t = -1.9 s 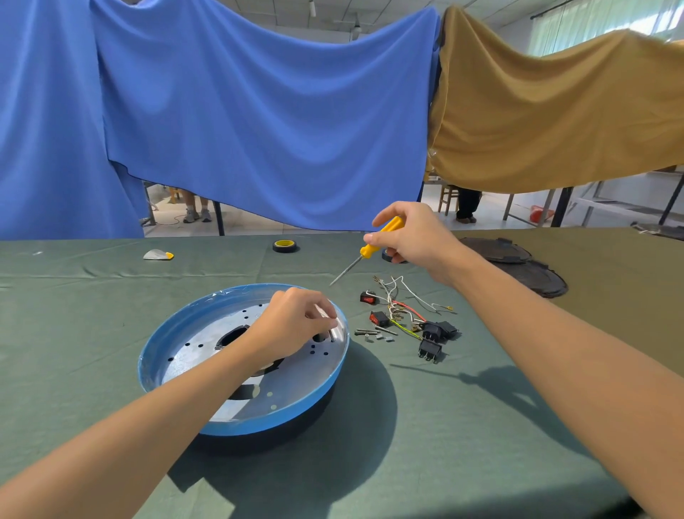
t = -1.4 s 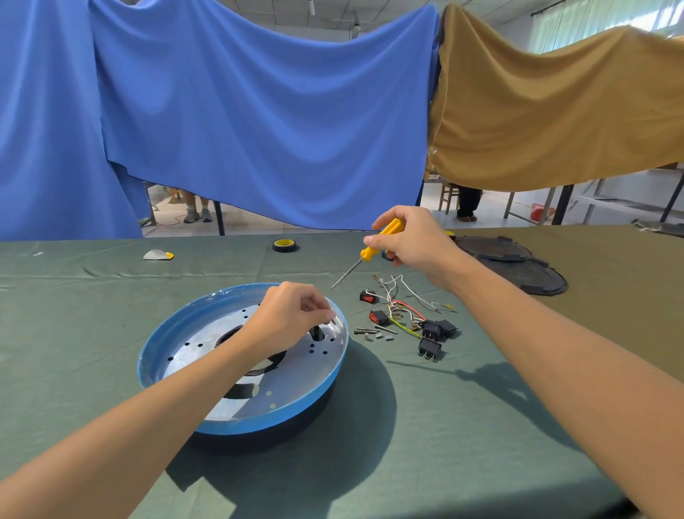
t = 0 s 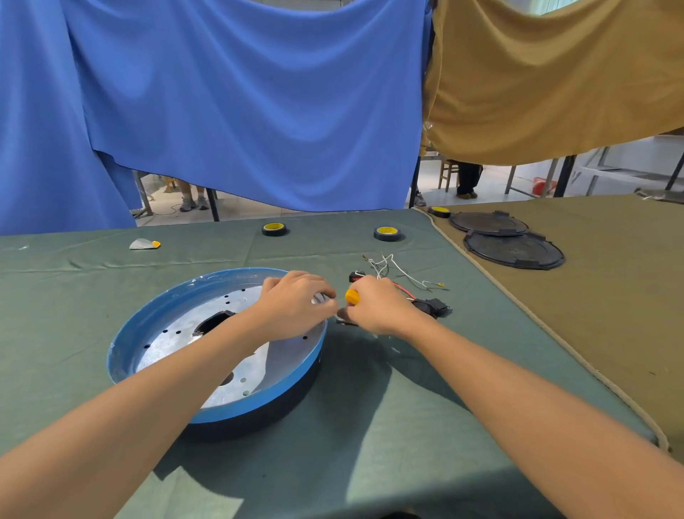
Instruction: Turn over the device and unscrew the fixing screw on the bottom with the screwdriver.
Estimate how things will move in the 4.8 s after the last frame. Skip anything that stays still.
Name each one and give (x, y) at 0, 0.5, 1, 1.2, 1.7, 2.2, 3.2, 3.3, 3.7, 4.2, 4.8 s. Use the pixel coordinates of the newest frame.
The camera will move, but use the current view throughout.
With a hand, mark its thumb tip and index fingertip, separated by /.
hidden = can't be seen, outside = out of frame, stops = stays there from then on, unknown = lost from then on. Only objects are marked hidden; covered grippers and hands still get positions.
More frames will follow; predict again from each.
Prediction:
yellow-handled screwdriver: (353, 297) (322, 300) (294, 274) (276, 288) (282, 279) (311, 263) (406, 301) (400, 303) (357, 313) (324, 273) (306, 257)
round blue metal plate with holes: (218, 342) (191, 339) (164, 327) (149, 329) (157, 324) (187, 300) (342, 261) (335, 265) (298, 283) (282, 291) (282, 292)
black plastic ring housing: (246, 419) (237, 399) (205, 380) (188, 382) (185, 375) (193, 364) (155, 345) (135, 342) (108, 329) (157, 294) (190, 234)
left hand: (336, 292)/(336, 293) (313, 303)/(293, 280) (275, 302)/(254, 313) (258, 317)/(244, 325) (259, 312)/(244, 322) (270, 267)/(251, 285) (257, 331)/(238, 316) (232, 328)/(217, 319) (206, 315)/(188, 313) (235, 256)/(231, 252) (219, 177)/(217, 175)
right hand: (348, 312)/(358, 315) (318, 320)/(322, 326) (298, 296)/(297, 293) (283, 308)/(278, 311) (286, 304)/(285, 305) (287, 268)/(292, 288) (396, 279)/(389, 276) (391, 281)/(383, 276) (347, 291)/(341, 288) (323, 285)/(327, 289) (263, 211)/(257, 218)

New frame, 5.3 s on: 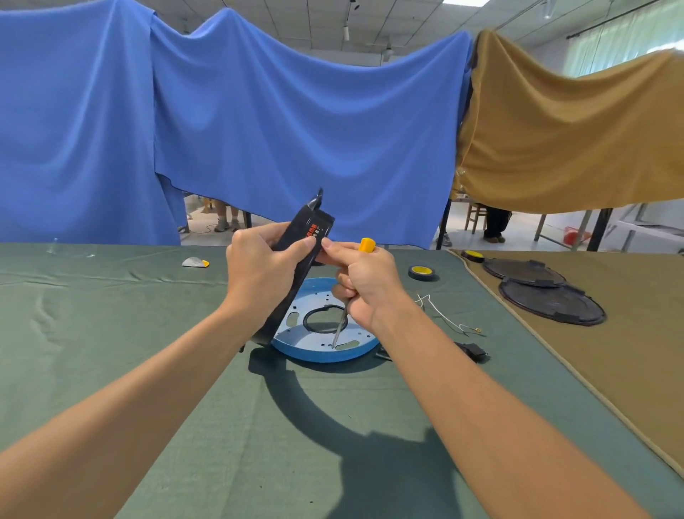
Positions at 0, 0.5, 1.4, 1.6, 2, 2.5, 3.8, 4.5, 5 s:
yellow-handled screwdriver: (354, 293) (380, 314) (336, 305) (331, 311) (333, 322) (375, 257) (410, 347) (348, 393) (345, 382)
black plastic ring housing: (286, 276) (265, 286) (276, 329) (280, 332) (286, 330) (275, 325) (227, 335) (164, 424) (170, 439)
left hand: (313, 230)/(308, 225) (323, 287)/(317, 270) (325, 383)/(297, 374) (327, 378)/(301, 367) (328, 374)/(304, 360) (316, 364)/(291, 351) (284, 367)/(262, 353) (245, 434)/(218, 422) (272, 428)/(242, 430)
right hand: (323, 246)/(324, 253) (358, 269)/(360, 281) (323, 257)/(351, 296) (309, 271)/(341, 299) (319, 286)/(343, 306) (359, 258)/(376, 279) (396, 354)/(405, 352) (343, 393)/(350, 381) (336, 377)/(337, 363)

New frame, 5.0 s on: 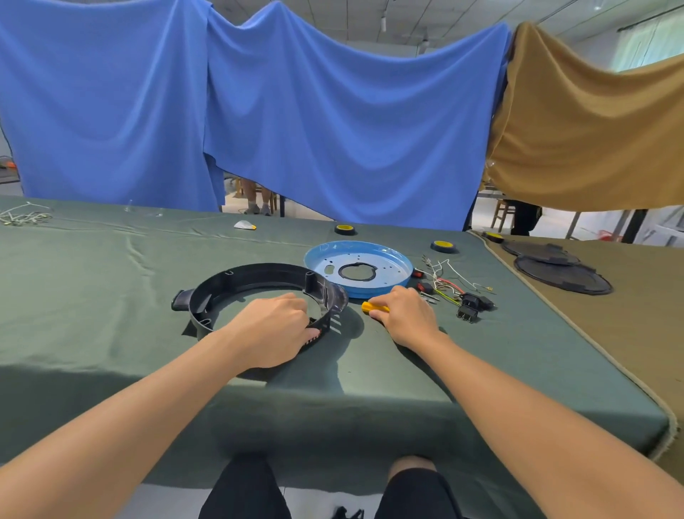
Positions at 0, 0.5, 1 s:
yellow-handled screwdriver: (374, 308) (382, 301) (391, 301)
left hand: (321, 323)/(297, 328) (350, 288)/(333, 271) (351, 290)/(345, 274)
right hand: (367, 305)/(367, 298) (384, 296)/(383, 296) (394, 271)/(392, 272)

